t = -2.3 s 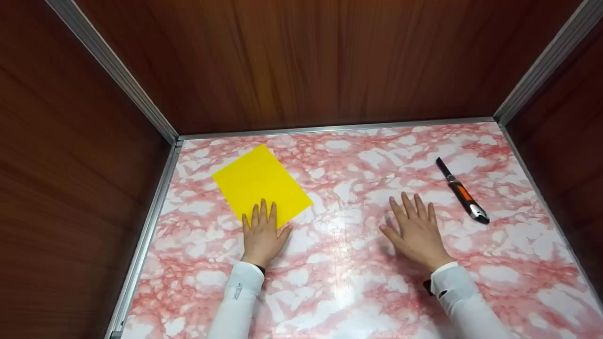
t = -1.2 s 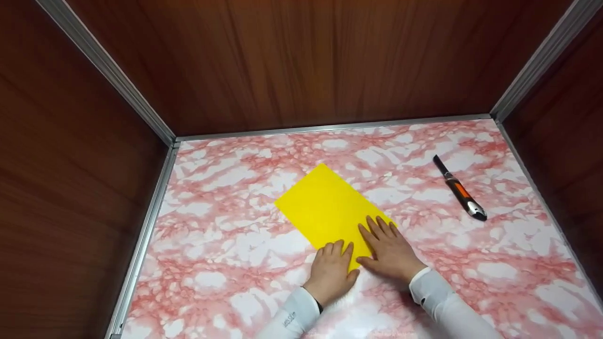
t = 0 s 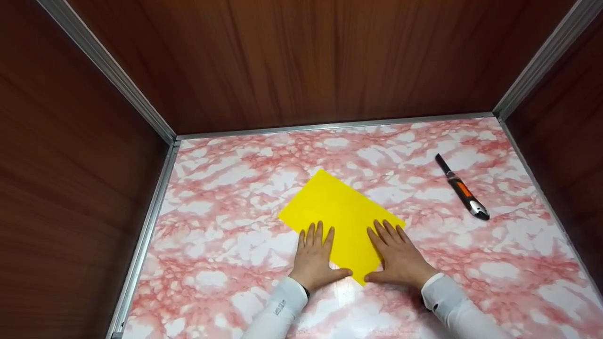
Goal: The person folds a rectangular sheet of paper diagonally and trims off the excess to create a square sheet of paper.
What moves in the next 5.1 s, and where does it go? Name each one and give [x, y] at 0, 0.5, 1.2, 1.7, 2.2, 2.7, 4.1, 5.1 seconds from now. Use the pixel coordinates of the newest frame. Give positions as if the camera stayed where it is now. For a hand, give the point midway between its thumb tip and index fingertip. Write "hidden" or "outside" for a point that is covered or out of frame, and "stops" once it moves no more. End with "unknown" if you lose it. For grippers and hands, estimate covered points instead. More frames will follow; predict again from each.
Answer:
left hand: [346, 245] [340, 236] [330, 234] [329, 225] [345, 228] [345, 230] [352, 232] [354, 234]
right hand: [370, 249] [373, 240] [392, 226] [397, 225] stops

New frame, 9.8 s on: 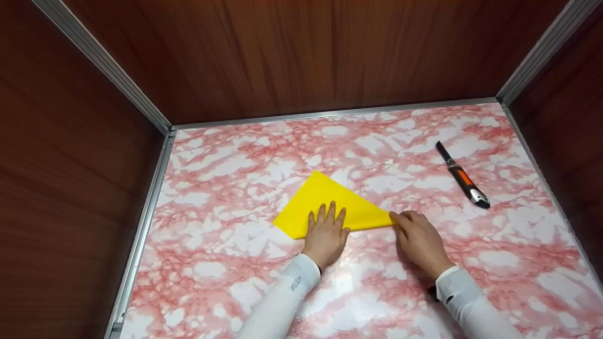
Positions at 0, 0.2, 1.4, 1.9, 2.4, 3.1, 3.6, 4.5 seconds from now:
right hand: [396, 217] [397, 217] [398, 219] [398, 221] [373, 222] [350, 237] stops

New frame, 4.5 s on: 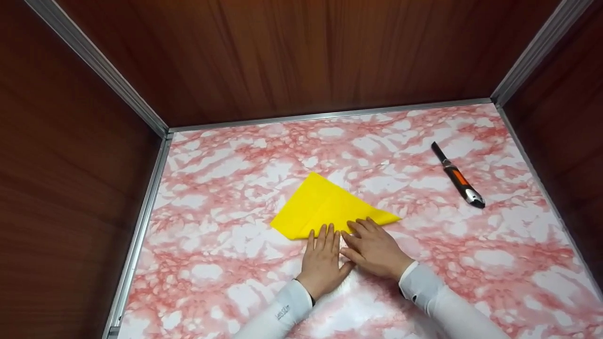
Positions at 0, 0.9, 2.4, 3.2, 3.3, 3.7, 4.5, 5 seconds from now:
yellow sheet of paper: [326, 206] [326, 207] [325, 207] [326, 209] [326, 209] [329, 207] [333, 204] [341, 205]
right hand: [346, 239] [345, 238] [352, 240] [394, 229] [400, 228] [409, 225] [369, 236] [365, 243]

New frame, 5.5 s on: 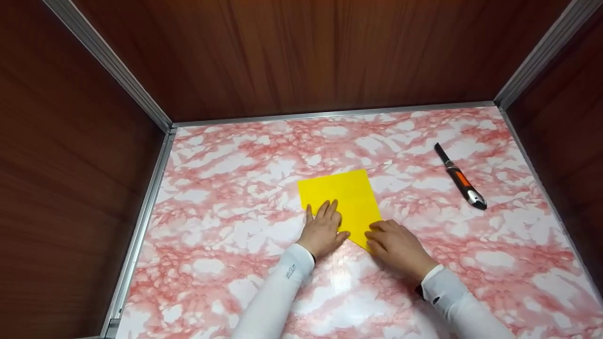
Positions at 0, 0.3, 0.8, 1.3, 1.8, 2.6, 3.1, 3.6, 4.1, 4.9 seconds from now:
yellow sheet of paper: [346, 204] [349, 207] [350, 209] [350, 208] [350, 209] [356, 199] [356, 182] [359, 180] [362, 192] [368, 203]
left hand: [348, 226] [348, 226] [350, 228] [327, 209] [314, 192] [327, 191] [325, 177] [322, 179] [320, 190] [321, 188]
right hand: [370, 236] [379, 216] [374, 215] [374, 217] [374, 217] [391, 189] [386, 170] [394, 173] [400, 182] [401, 181]

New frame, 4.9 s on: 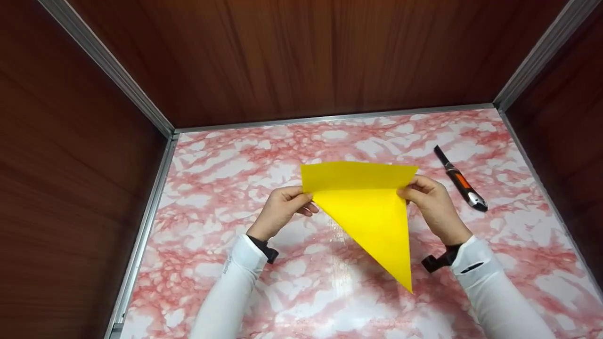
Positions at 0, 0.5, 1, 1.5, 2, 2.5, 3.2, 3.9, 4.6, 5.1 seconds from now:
yellow sheet of paper: [367, 205] [371, 210] [377, 221] [370, 223] [360, 218] [357, 215] [359, 218] [346, 219] stops
left hand: [321, 191] [322, 192] [322, 192] [324, 195] [323, 191] [324, 190] [323, 194] [344, 199] [349, 202] [348, 203]
right hand: [400, 183] [403, 183] [405, 184] [398, 188] [394, 186] [392, 195] [392, 193] [368, 196] [364, 199] [369, 202]

